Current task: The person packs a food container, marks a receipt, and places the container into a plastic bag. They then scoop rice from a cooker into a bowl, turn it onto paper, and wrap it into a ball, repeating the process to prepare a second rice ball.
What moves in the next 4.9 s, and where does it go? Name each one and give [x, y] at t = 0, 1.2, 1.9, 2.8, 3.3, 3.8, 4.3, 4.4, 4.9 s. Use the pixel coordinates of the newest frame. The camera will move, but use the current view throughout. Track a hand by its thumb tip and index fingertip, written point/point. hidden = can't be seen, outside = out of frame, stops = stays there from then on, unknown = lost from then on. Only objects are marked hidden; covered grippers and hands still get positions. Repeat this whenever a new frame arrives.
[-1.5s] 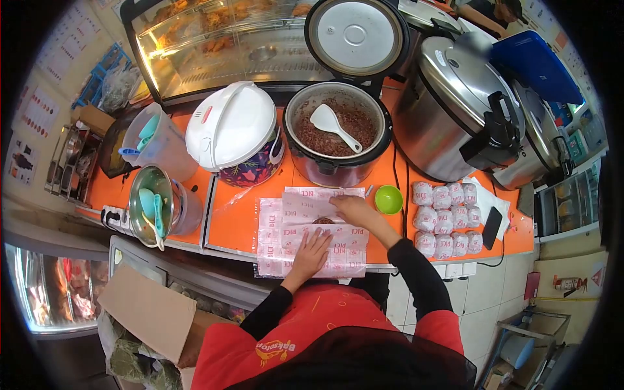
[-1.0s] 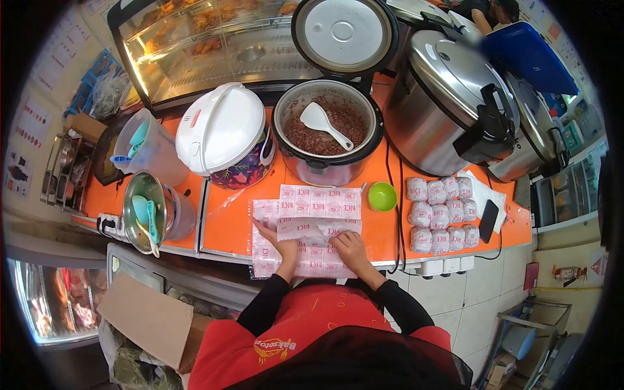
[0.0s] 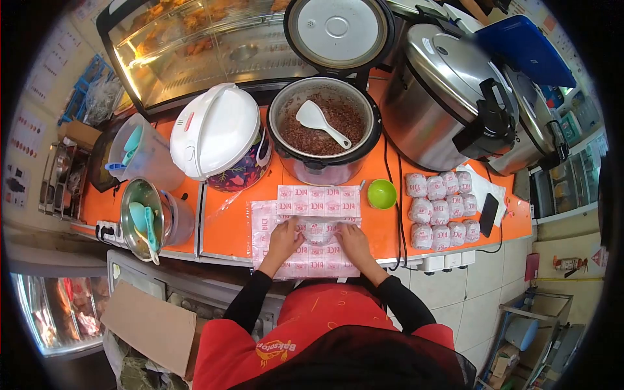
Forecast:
green plastic bowl: [381, 194] [381, 194] [381, 194] [380, 196] [342, 227] [314, 223] [294, 208] [300, 208] [290, 186]
white rice paddle: [319, 121] [319, 121] [319, 121] [319, 121] [319, 121] [319, 121] [299, 108] [293, 115] [323, 134]
rice portion in pink-printed wrapping paper: [318, 230] [340, 223] [492, 196] [477, 187] [429, 181] [414, 168] stops
left hand: [300, 237]/[298, 217] [336, 227]/[333, 218] [396, 239]/[393, 204] [371, 197]/[368, 185] [326, 209]/[345, 214] [292, 211]/[317, 208] [270, 202]/[293, 194] [277, 200]/[298, 192] [265, 183]/[287, 172]
right hand: [339, 237]/[339, 229] [345, 230]/[345, 214] [488, 194]/[496, 192] [472, 187]/[482, 189] [426, 181]/[438, 175] [366, 129]/[370, 116] [317, 108]/[313, 105] [313, 120]/[312, 117] [330, 129]/[338, 126]

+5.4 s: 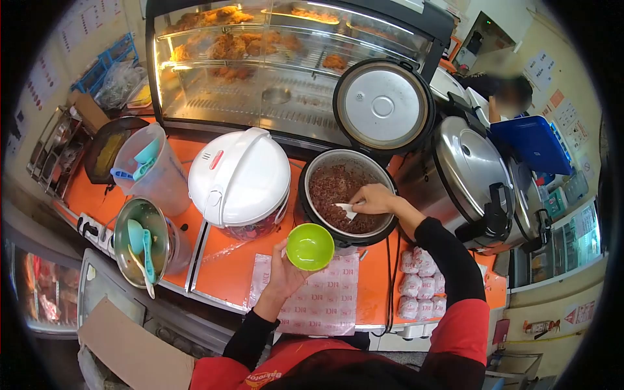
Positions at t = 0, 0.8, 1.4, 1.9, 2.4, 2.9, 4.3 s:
green plastic bowl: [310, 247] [348, 181] [308, 247] [314, 248] [335, 201] [345, 187] [249, 233]
white rice paddle: [347, 209] [369, 191] [361, 212] [340, 213] [367, 173] [362, 179] [324, 184]
left hand: [285, 238]/[309, 234] [346, 173]/[343, 165] [286, 240]/[306, 232] [292, 243]/[314, 237] [326, 194]/[329, 186] [340, 176]/[349, 174] [224, 238]/[243, 219]
right hand: [355, 209]/[352, 206] [398, 211]/[392, 199] [368, 211]/[372, 204] [351, 218]/[349, 214] [389, 189]/[391, 189] [394, 212]/[400, 205] [337, 189]/[342, 188]

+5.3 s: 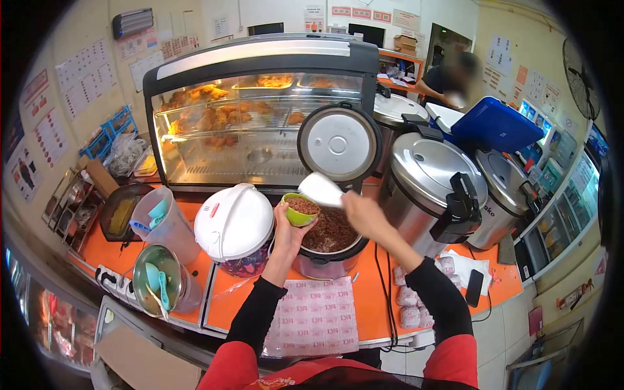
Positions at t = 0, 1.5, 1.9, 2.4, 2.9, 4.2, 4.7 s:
green plastic bowl: [300, 210] [314, 316] stops
white rice paddle: [323, 190] [316, 231] stops
left hand: [284, 203]/[297, 199] [291, 315]/[288, 300] [292, 316]/[289, 301] unknown
right hand: [342, 201]/[349, 205] [317, 329]/[313, 307] stops

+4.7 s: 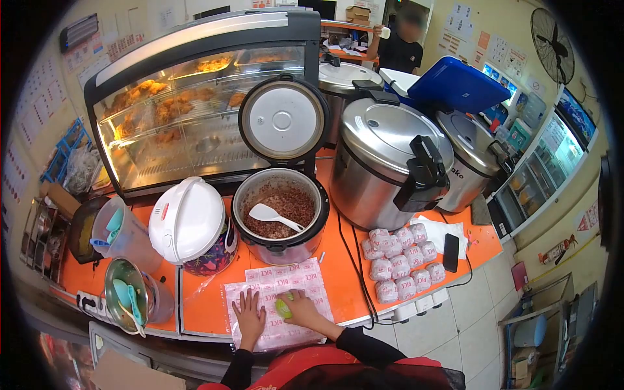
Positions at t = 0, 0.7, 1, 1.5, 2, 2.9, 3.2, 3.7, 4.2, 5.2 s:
green plastic bowl: [284, 306] [284, 306] [284, 307] [284, 307] [290, 306] [287, 307] [293, 304] [350, 269] stops
left hand: [263, 310]/[257, 294] [263, 310]/[257, 294] [263, 310]/[256, 294] [263, 310]/[256, 294] [264, 311]/[258, 295] [277, 330]/[270, 316] [283, 333]/[273, 316] [279, 334]/[277, 331] [276, 345]/[276, 325] [275, 344]/[276, 324]
right hand: [287, 320]/[279, 297] [287, 319]/[278, 296] [287, 320]/[279, 297] [288, 321]/[279, 297] [386, 277]/[391, 272] [293, 320]/[279, 300] [293, 319]/[293, 293] [340, 281]/[361, 270] [323, 326]/[321, 318] [321, 320]/[317, 315]

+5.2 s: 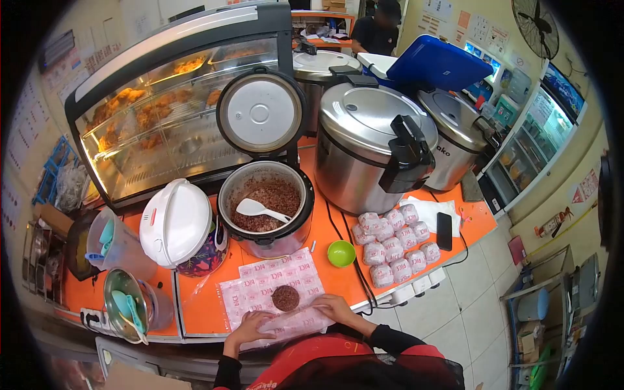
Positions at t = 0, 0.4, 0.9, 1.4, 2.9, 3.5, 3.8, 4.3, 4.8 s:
pink-printed rice wrapping paper: [285, 307] [284, 306] [280, 302] [283, 302] [279, 299] [286, 300] [285, 293] [292, 299] [343, 267]
left hand: [274, 338]/[274, 318] [254, 302]/[255, 305] [257, 315]/[247, 314] [262, 315]/[250, 310] [263, 305]/[247, 296] [271, 312]/[271, 302] [270, 294]/[267, 277] [292, 317]/[277, 294] [344, 276]/[333, 261]
right hand: [318, 309]/[314, 305] [315, 292]/[314, 291] [301, 305]/[299, 291] [290, 302]/[292, 282] [309, 307]/[305, 304] [312, 305]/[307, 296] [302, 286]/[292, 274] [303, 312]/[302, 286] [341, 270]/[339, 262]

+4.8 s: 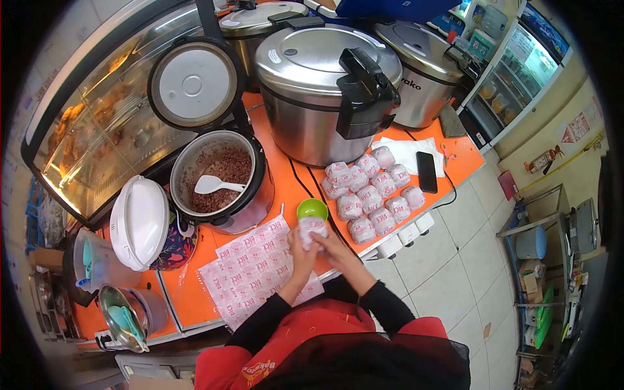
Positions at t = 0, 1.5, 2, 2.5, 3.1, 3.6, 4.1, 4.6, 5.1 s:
green plastic bowl: [312, 211] [226, 264] [227, 247] [229, 245] [220, 245] [216, 246] [215, 267] [236, 283] [237, 279]
white rice paddle: [215, 184] [206, 157] [218, 171] [209, 197] [243, 163] [202, 193] [205, 183] [206, 190] [199, 218]
pink-printed rice wrapping paper: [312, 231] [348, 200] stops
left hand: [316, 240]/[301, 225] [200, 255]/[220, 239] [198, 242]/[206, 230] [200, 241]/[208, 230] [193, 242]/[201, 229] [190, 244]/[200, 229] [195, 264]/[207, 248] [217, 276]/[239, 266] [215, 274]/[237, 265]
right hand: [310, 235]/[308, 225] [213, 151]/[217, 141] [231, 174]/[236, 172] [225, 187]/[231, 183] [234, 153]/[237, 147] [206, 185]/[207, 178] [215, 167]/[216, 162] [207, 180]/[210, 175] [230, 233]/[226, 216]

